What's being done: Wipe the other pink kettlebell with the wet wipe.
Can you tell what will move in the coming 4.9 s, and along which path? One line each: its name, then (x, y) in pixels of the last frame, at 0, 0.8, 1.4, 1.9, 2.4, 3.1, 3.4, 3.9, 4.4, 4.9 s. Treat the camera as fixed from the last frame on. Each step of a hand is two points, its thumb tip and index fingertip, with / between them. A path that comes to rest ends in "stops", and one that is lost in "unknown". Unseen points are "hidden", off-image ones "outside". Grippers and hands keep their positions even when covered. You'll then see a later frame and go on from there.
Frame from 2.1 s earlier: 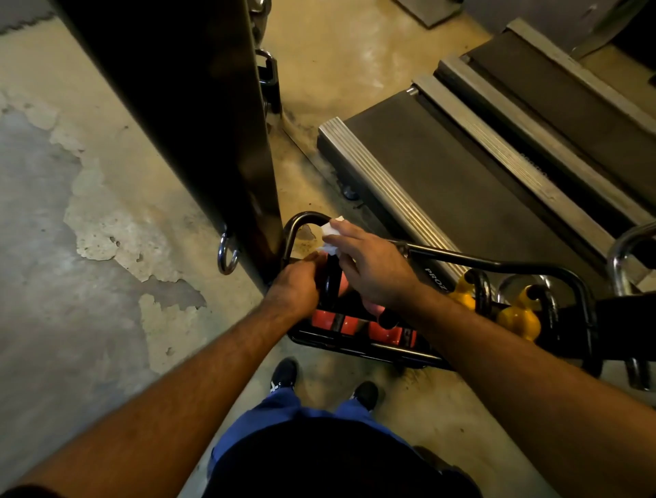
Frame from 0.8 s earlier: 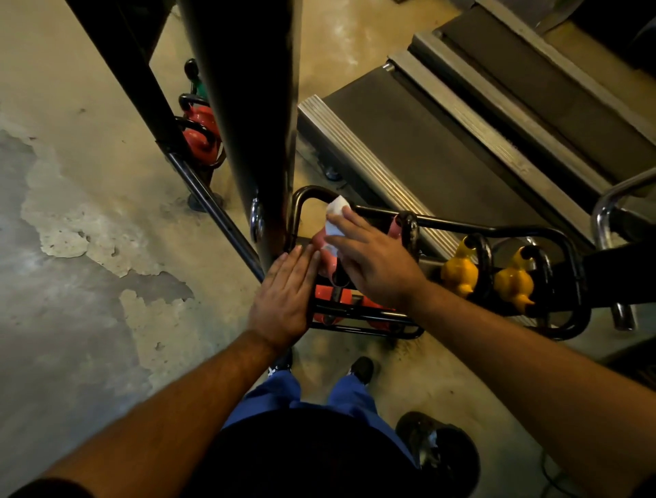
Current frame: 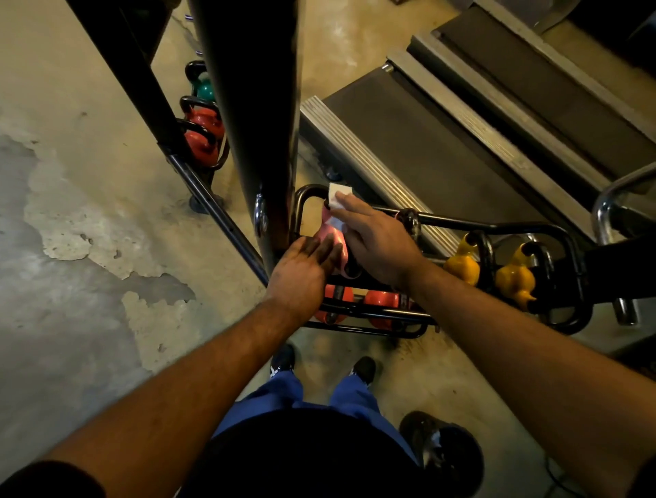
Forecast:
white wet wipe: (338, 201) (340, 202) (344, 203) (346, 217) (352, 221) (355, 236) (354, 259) (347, 260) (349, 258) (349, 216)
left hand: (330, 276)/(343, 235) (332, 270)/(348, 234) (335, 280)/(351, 239) (332, 273)/(341, 245) (332, 273)/(340, 248) (335, 272)/(337, 255) (335, 271)/(334, 262) (325, 276)/(330, 266) (323, 274)/(324, 269) (327, 273)/(345, 246)
right hand: (346, 227)/(331, 207) (336, 213)/(329, 202) (329, 226)/(335, 196) (338, 259)/(333, 232) (340, 254)/(345, 222) (335, 267)/(359, 234) (333, 284)/(366, 252) (357, 253)/(345, 241) (376, 239)/(347, 245) (398, 189)/(349, 206)

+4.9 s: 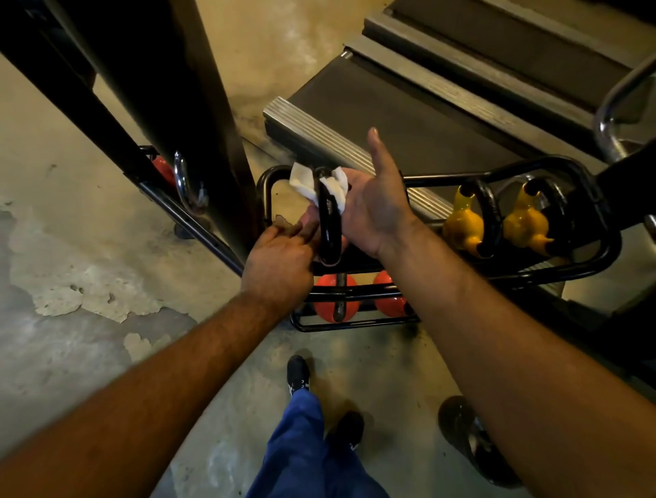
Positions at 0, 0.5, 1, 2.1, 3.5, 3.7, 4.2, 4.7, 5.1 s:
white wet wipe: (321, 186) (320, 192) (328, 245) (317, 202) (324, 210) (318, 211) (310, 185) (313, 211) (325, 211)
right hand: (367, 138)/(320, 176) (329, 138)/(316, 170) (340, 239)/(339, 210) (342, 249)/(317, 229) (327, 224)/(316, 214) (333, 240)/(327, 237) (320, 193)/(325, 202) (330, 250)/(320, 248) (347, 241)/(325, 233)

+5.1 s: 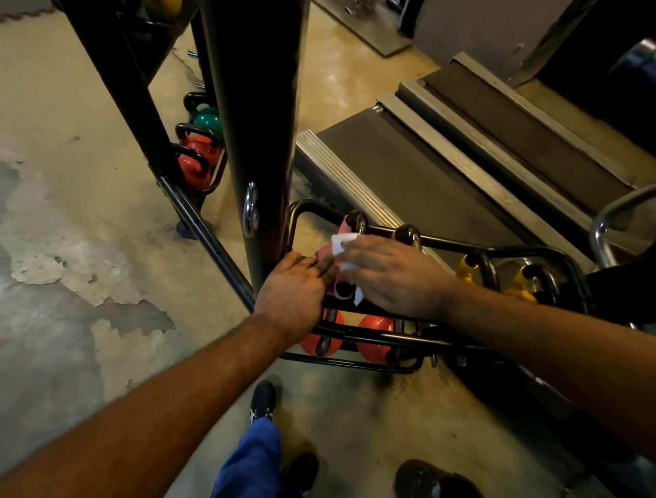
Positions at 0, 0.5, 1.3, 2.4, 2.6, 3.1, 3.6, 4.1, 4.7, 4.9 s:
white wet wipe: (345, 252) (344, 259) (384, 295) (431, 256) (417, 252) (418, 241) (403, 224) stops
left hand: (334, 292)/(345, 255) (326, 293)/(343, 253) (317, 308)/(330, 276) (392, 278)/(397, 268) (395, 265)/(395, 249) (381, 292)/(381, 272) (392, 288)/(397, 263) (392, 286)/(397, 267) (399, 287)/(418, 264) (396, 287)/(403, 262)
right hand: (360, 284)/(341, 271) (352, 279)/(336, 270) (394, 304)/(392, 266) (449, 274)/(435, 251) (433, 279)/(410, 260) (431, 275)/(413, 244) (418, 228)/(399, 217) (422, 233)/(406, 215) stops

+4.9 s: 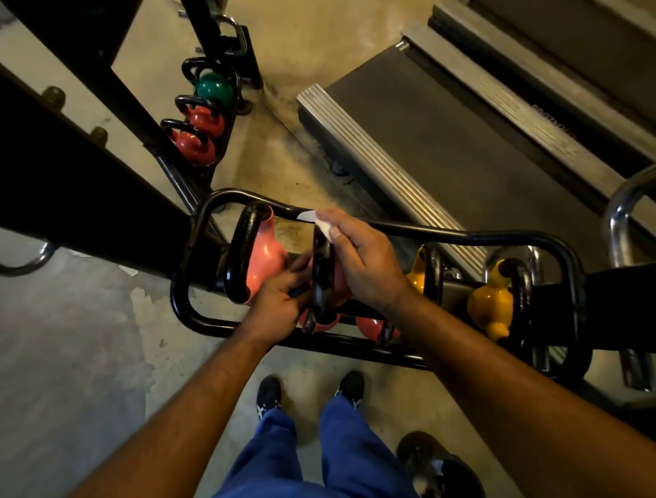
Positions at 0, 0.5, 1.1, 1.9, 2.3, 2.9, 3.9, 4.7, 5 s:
white wet wipe: (316, 221) (322, 246) (321, 243) (314, 273) (321, 283) (310, 294) (332, 261) (339, 249) (319, 265)
left hand: (320, 290)/(330, 261) (322, 290)/(336, 262) (323, 282)/(332, 254) (325, 283)/(330, 262) (321, 285)/(329, 256) (323, 286)/(333, 263) (334, 283)/(340, 257) (339, 291)/(345, 263) (331, 283)/(337, 259)
right hand: (333, 228)/(317, 212) (331, 253)/(317, 236) (331, 268)/(319, 244) (319, 317)/(307, 286) (332, 330)/(308, 302) (328, 332)/(308, 315) (344, 284)/(334, 266) (342, 256)/(337, 244) (325, 303)/(320, 292)

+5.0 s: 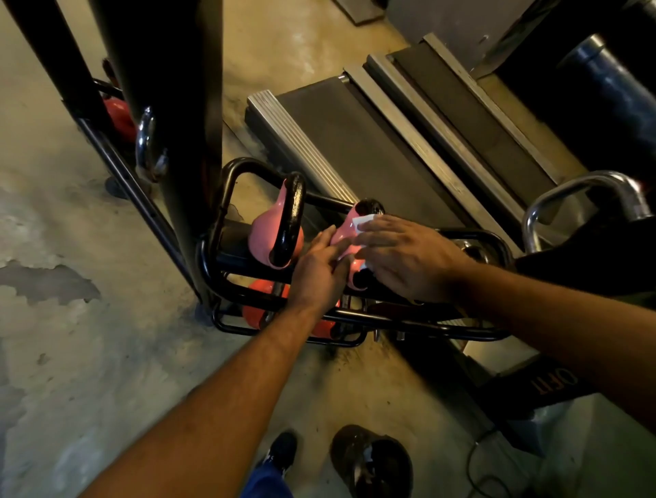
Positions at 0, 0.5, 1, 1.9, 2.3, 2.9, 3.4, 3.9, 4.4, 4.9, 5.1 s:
white wet wipe: (363, 230) (359, 252) (370, 251) (402, 250) (409, 245) (380, 258) (383, 254) (356, 268) (370, 234) (371, 215) (365, 217)
left hand: (350, 255)/(353, 235) (351, 257)/(352, 235) (344, 255)/(348, 232) (340, 256)/(344, 234) (341, 254)/(345, 231) (341, 252)/(342, 231) (341, 251)/(341, 231) (342, 256)/(340, 234) (345, 253)/(358, 235) (346, 250)/(348, 229) (348, 251)/(356, 231)
right hand: (371, 262)/(357, 255) (368, 291)/(354, 280) (361, 299)/(347, 294) (410, 261)/(403, 224) (412, 250)/(410, 237) (377, 263)/(370, 253) (399, 230)/(383, 236) (371, 275)/(352, 261) (385, 224)/(362, 222) (379, 187)/(375, 202) (377, 231)/(361, 216)

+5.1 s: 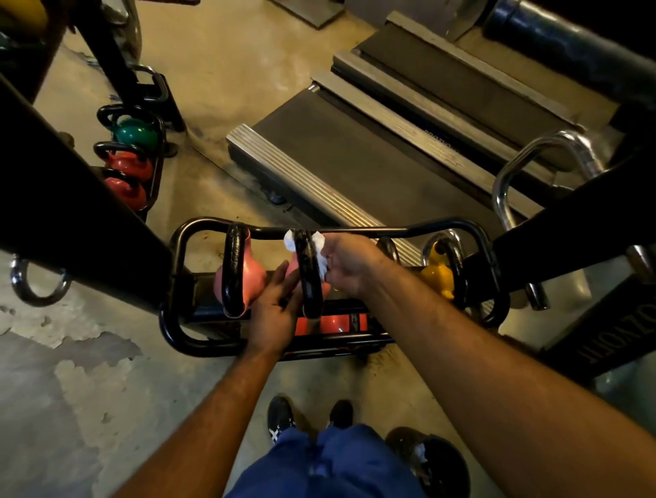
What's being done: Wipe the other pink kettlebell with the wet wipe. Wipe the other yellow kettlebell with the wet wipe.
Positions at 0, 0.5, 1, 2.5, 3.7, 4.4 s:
white wet wipe: (310, 247) (292, 243) (311, 245) (309, 296) (377, 345) (412, 282)
left hand: (305, 282)/(307, 261) (303, 282)/(303, 259) (302, 285)/(303, 261) (308, 293)/(301, 260) (329, 362)/(337, 339) (367, 293)/(377, 279)
right hand: (325, 257)/(306, 248) (277, 241)/(292, 244) (314, 252)/(310, 248) (326, 293)/(303, 282) (383, 348)/(380, 345) (421, 285)/(416, 278)

